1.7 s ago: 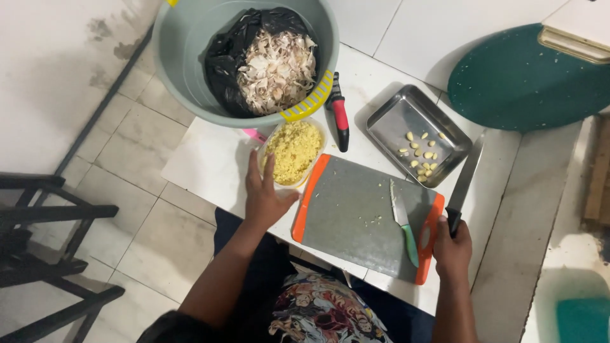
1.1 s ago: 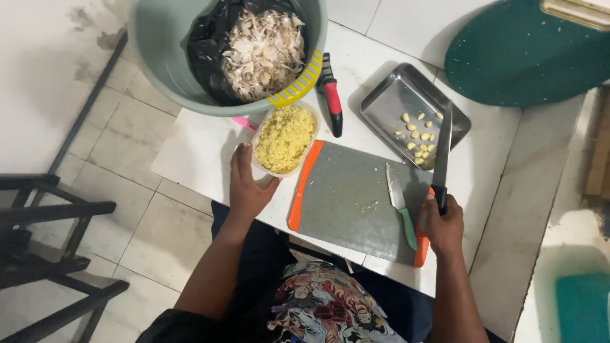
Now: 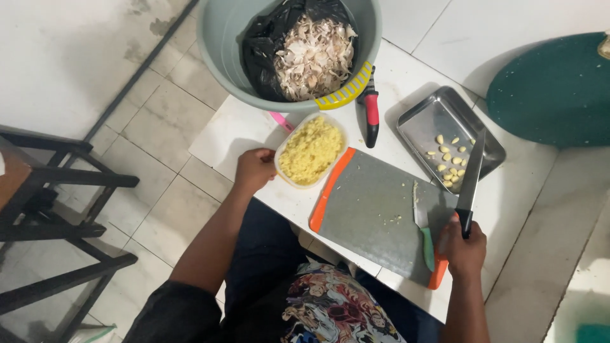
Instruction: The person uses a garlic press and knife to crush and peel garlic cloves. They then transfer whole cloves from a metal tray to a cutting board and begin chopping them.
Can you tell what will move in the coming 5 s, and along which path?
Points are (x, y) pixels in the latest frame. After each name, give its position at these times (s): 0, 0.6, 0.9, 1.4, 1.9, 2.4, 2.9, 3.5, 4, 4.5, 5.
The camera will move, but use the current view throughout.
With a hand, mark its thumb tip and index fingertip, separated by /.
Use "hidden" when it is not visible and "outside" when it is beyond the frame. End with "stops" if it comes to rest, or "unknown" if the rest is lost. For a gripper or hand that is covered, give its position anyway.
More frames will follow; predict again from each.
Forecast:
large black-handled kitchen knife: (471, 181) (481, 182) (477, 178) (447, 147) (450, 145) (462, 144) (515, 165) (523, 176) (535, 152) (539, 146) (542, 146)
plastic tub of minced garlic: (311, 151) (282, 155) (276, 150) stops
grey and orange cutting board: (383, 216) (385, 218) (381, 213) (365, 193) (370, 189) stops
rectangular metal tray: (450, 139) (450, 139) (450, 139) (450, 139) (459, 122) (460, 129) stops
bunch of peeled garlic cloves: (451, 162) (451, 162) (451, 162) (451, 162) (451, 162) (451, 162) (451, 162) (483, 145) (477, 157) (470, 137) (468, 143)
left hand: (277, 164)/(278, 156) (239, 160)/(239, 153) (325, 249)/(315, 209) (325, 230)/(312, 194) (327, 226)/(315, 189) (327, 225)/(319, 191) (459, 155)/(468, 133) (478, 174)/(485, 156) (466, 169)/(479, 163) (451, 161)/(472, 142) (463, 159)/(467, 150)
right hand: (453, 218)/(450, 231) (457, 220)/(453, 232) (453, 215)/(451, 225) (434, 188)/(431, 204) (447, 175)/(460, 174) (461, 176)/(470, 181) (481, 200)/(479, 209) (491, 200)/(475, 202) (478, 175)/(486, 181) stops

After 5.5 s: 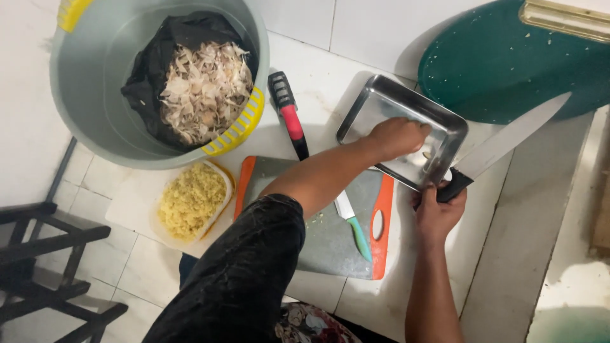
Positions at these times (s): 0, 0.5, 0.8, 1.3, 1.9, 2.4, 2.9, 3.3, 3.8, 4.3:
bunch of peeled garlic cloves: (408, 140) (301, 207) (297, 205) (289, 208) (289, 208) (289, 208) (289, 208) (289, 208) (299, 202) (294, 200)
left hand: (414, 137)/(420, 132) (323, 199)/(313, 199) (312, 209)/(306, 195) (340, 205)/(327, 188) (424, 148)/(419, 133) (387, 151)/(395, 143) (387, 150)/(389, 150) (400, 138)/(405, 132) (295, 201)/(305, 196) (307, 211)/(301, 213)

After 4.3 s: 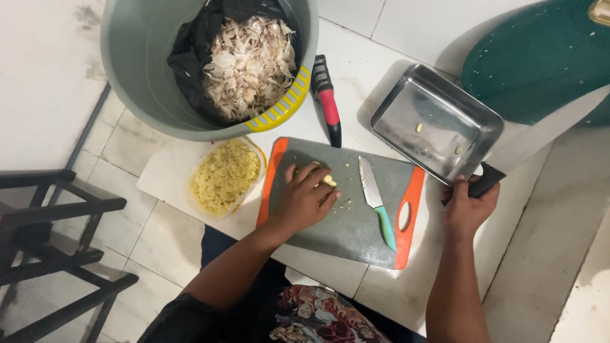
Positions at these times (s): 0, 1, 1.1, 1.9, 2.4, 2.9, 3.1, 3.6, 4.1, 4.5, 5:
large black-handled kitchen knife: (534, 139) (534, 136) (533, 137) (532, 134) (551, 154) (339, 198) (341, 190) (320, 184) (324, 199) (316, 204) (326, 203)
bunch of peeled garlic cloves: (326, 179) (316, 174) (316, 174) (316, 174) (316, 174) (308, 191) (314, 191) (315, 185) (308, 200) (311, 205) (309, 198)
left hand: (338, 191)/(330, 192) (425, 131)/(425, 128) (427, 134)/(430, 134) (458, 147)/(463, 149) (299, 186)/(302, 189) (311, 213)/(299, 192) (327, 238)/(302, 177) (323, 208)/(311, 170) (316, 218)/(308, 193) (314, 212)/(313, 199) (313, 200)/(308, 192)
right hand: (463, 176)/(473, 184) (465, 176)/(472, 180) (464, 176)/(470, 180) (464, 173)/(471, 179) (497, 199)/(479, 207) (341, 232)/(352, 226) (343, 224)/(356, 220) (330, 218)/(341, 213) (339, 237)/(337, 240) (335, 246)/(338, 223) (336, 246)/(340, 223)

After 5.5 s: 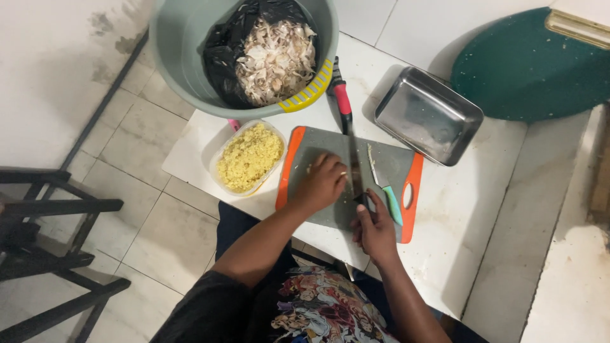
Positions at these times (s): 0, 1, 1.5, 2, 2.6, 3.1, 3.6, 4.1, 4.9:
large black-handled kitchen knife: (356, 171) (397, 160) (346, 165) (323, 175) (321, 175) (322, 175) (321, 177) (318, 173) (315, 169)
bunch of peeled garlic cloves: (335, 173) (371, 162) (360, 172) stops
left hand: (344, 177)/(344, 172) (374, 169)/(370, 162) (326, 173)/(325, 169) (314, 182)/(315, 172) (315, 173)/(316, 167) stops
right hand: (362, 207)/(368, 191) (393, 206)/(400, 189) (357, 202)/(362, 180) (331, 209)/(331, 185) (329, 210)/(328, 180) (331, 211)/(332, 176) (333, 212)/(330, 187) (327, 202)/(325, 178) (323, 199)/(321, 174)

